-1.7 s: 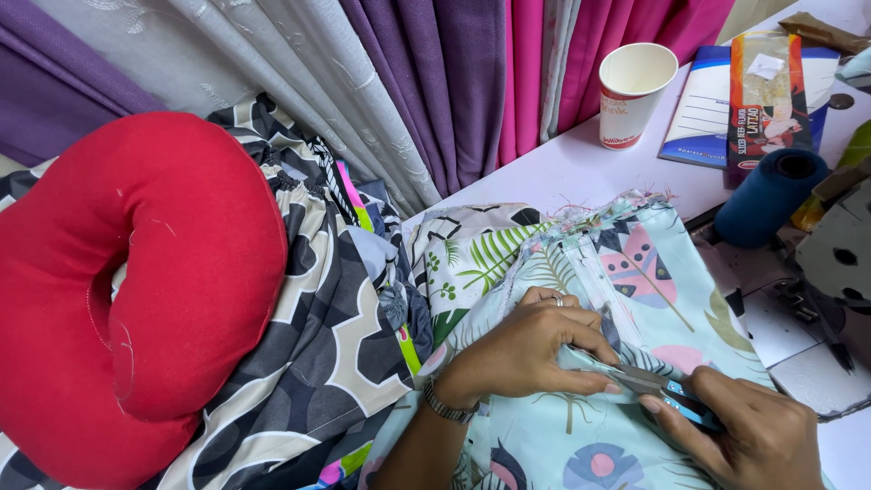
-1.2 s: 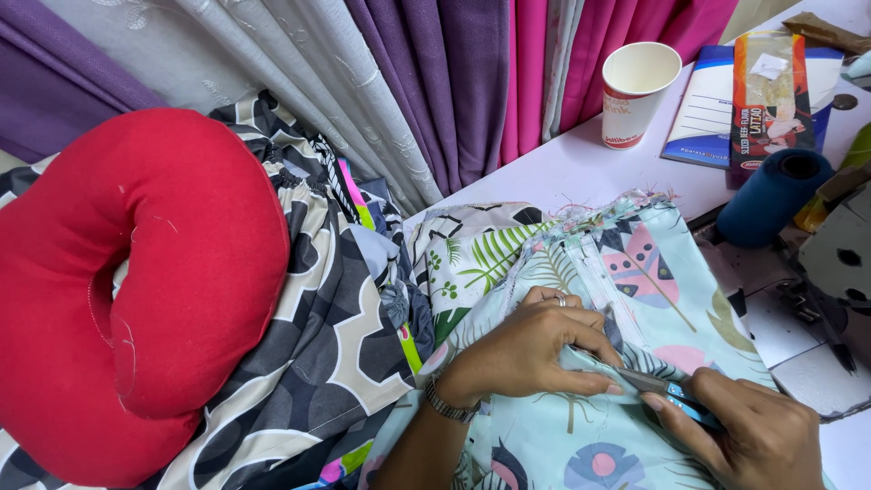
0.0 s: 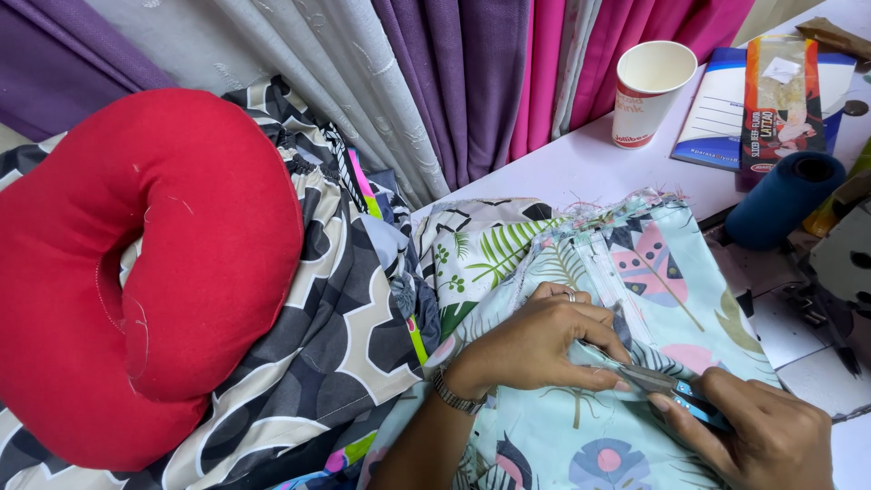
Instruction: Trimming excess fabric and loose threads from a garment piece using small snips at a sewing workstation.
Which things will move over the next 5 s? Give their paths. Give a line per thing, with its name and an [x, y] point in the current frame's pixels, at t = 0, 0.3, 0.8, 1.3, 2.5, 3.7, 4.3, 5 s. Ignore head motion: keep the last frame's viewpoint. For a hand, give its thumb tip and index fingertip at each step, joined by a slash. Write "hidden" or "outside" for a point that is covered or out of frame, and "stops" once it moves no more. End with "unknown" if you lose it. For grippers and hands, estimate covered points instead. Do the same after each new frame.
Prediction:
left hand: [621, 387]/[624, 372] [621, 389]/[624, 374] [597, 384]/[597, 334] [600, 385]/[563, 351] [613, 379]/[614, 362] [614, 380]/[617, 366] [616, 386]/[617, 370] [619, 390]/[617, 373]
right hand: [663, 397]/[706, 415] [652, 396]/[699, 415] [654, 390]/[705, 413] [656, 390]/[702, 409] [654, 401]/[702, 420] [657, 404]/[690, 414] stops

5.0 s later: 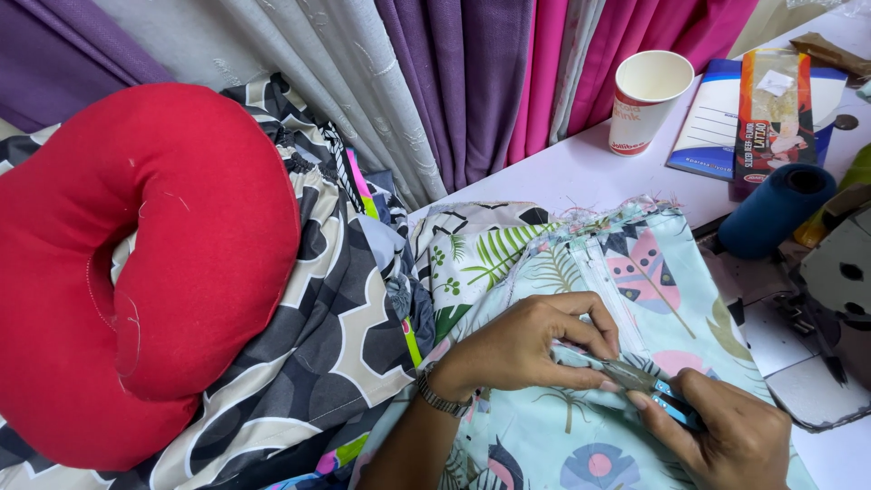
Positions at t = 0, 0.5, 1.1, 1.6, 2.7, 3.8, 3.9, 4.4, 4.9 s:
blue-handled thread snips: [653, 389] [656, 387] [651, 375] [715, 390] [747, 416] [749, 412] [688, 382] [669, 370] [670, 376]
mint leaf-print fabric piece: [587, 400] [584, 396] [579, 395] [579, 385] [599, 387] [589, 386] stops
left hand: [612, 389]/[609, 372] [605, 382]/[609, 366] [605, 382]/[604, 363] [581, 342]/[573, 318] [571, 302]/[563, 313] [601, 333]/[601, 317] [600, 337]/[603, 317] [608, 356]/[616, 340] [603, 354]/[618, 340]
right hand: [640, 396]/[681, 415] [641, 394]/[680, 410] [639, 383]/[668, 391] [639, 401]/[695, 400] [674, 390]/[739, 419] [751, 441]/[741, 400] [682, 394]/[693, 379] [657, 378]/[685, 389] [660, 385]/[681, 384]

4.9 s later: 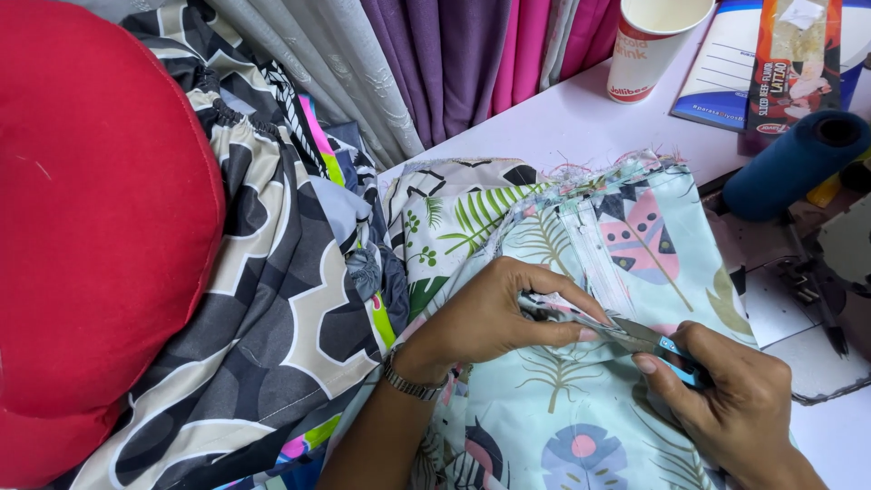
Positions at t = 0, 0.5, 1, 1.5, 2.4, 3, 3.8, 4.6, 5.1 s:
blue-handled thread snips: [659, 348] [661, 349] [677, 352] [667, 345] [671, 346] [663, 342] [663, 341] [665, 339] [655, 330]
right hand: [648, 359]/[670, 356] [651, 360]/[675, 350] [663, 363]/[718, 388] [652, 356]/[693, 364] [652, 349]/[698, 363] [645, 349]/[693, 359] [647, 347]/[702, 365] [648, 345]/[700, 362] [637, 337]/[689, 351]

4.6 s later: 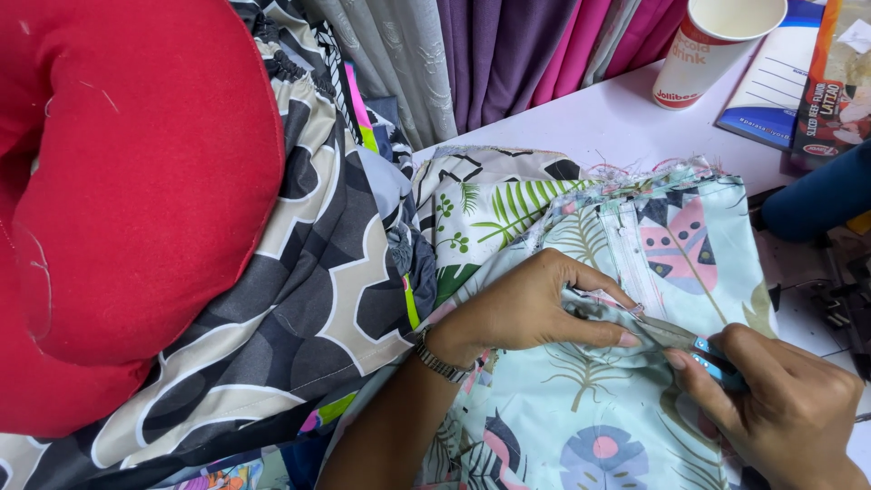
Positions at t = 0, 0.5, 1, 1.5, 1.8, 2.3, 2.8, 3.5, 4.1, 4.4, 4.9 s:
blue-handled thread snips: [695, 348] [687, 338] [734, 346] [743, 360] [702, 343] [691, 323] [683, 319] [688, 323] [679, 318] [677, 318] [682, 323]
left hand: [631, 345]/[640, 317] [632, 348]/[643, 326] [615, 317]/[624, 273] [616, 276]/[619, 249] [619, 291]/[625, 269] [621, 297]/[626, 284] [618, 307]/[622, 289] [620, 307]/[621, 291] [618, 315]/[623, 294] [619, 316]/[621, 298] [621, 322]/[624, 304]
right hand: [678, 353]/[729, 374] [669, 344]/[720, 363] [666, 341]/[692, 328] [685, 350]/[697, 354] [685, 354]/[709, 340] [666, 334]/[704, 330] [658, 327]/[703, 330] [666, 333]/[710, 336] [659, 327]/[701, 330] stops

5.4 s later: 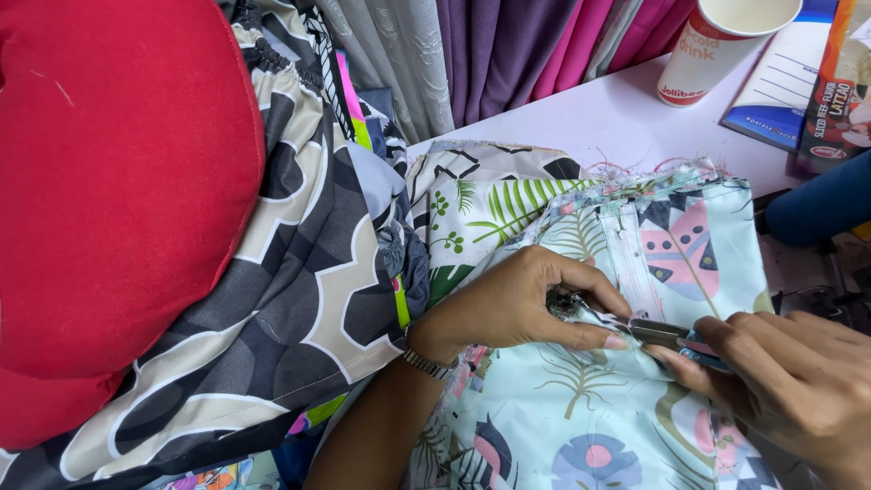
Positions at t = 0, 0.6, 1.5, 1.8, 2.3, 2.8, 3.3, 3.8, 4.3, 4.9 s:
right hand: [657, 356]/[712, 340] [654, 365]/[711, 343] [649, 355]/[711, 344] [648, 357]/[704, 339] [668, 363]/[704, 339] [662, 361]/[696, 343] [660, 353]/[697, 333] [653, 356]/[698, 331] [657, 355]/[701, 332] [676, 366]/[706, 334]

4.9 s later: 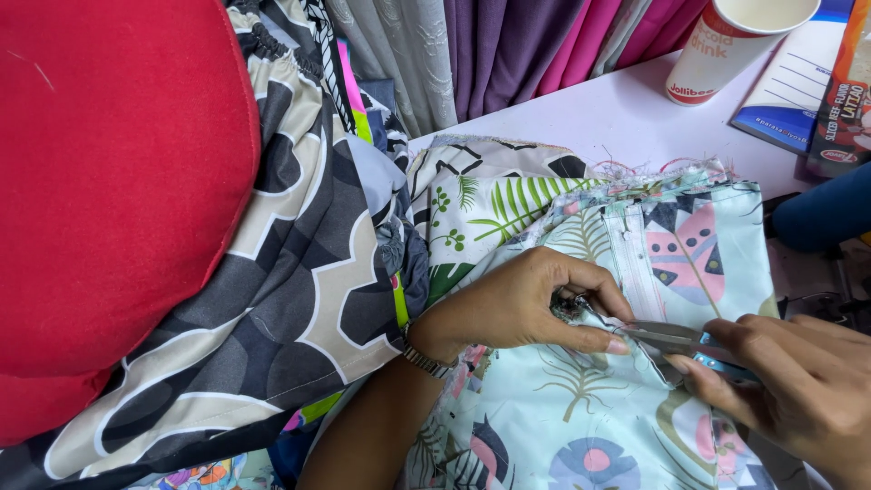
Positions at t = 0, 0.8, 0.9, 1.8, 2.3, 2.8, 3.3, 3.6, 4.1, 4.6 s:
blue-handled thread snips: [700, 346] [682, 348] [681, 348] [678, 353] [703, 351] [679, 352] [682, 354] [688, 353] [694, 331] [710, 328]
left hand: [624, 353]/[633, 328] [620, 357]/[628, 334] [619, 358]/[628, 333] [619, 360]/[622, 341] [621, 360]/[626, 333] [627, 324]/[654, 309] [630, 323]/[661, 311] [646, 331]/[662, 312] [634, 317]/[651, 265] [607, 282]/[613, 228]
right hand: [681, 370]/[712, 337] [658, 362]/[704, 343] [657, 362]/[704, 343] [658, 369]/[698, 342] [683, 374]/[715, 342] [651, 371]/[706, 365] [656, 370]/[704, 360] [663, 366]/[707, 354] [660, 340]/[716, 339] [686, 334]/[727, 329]

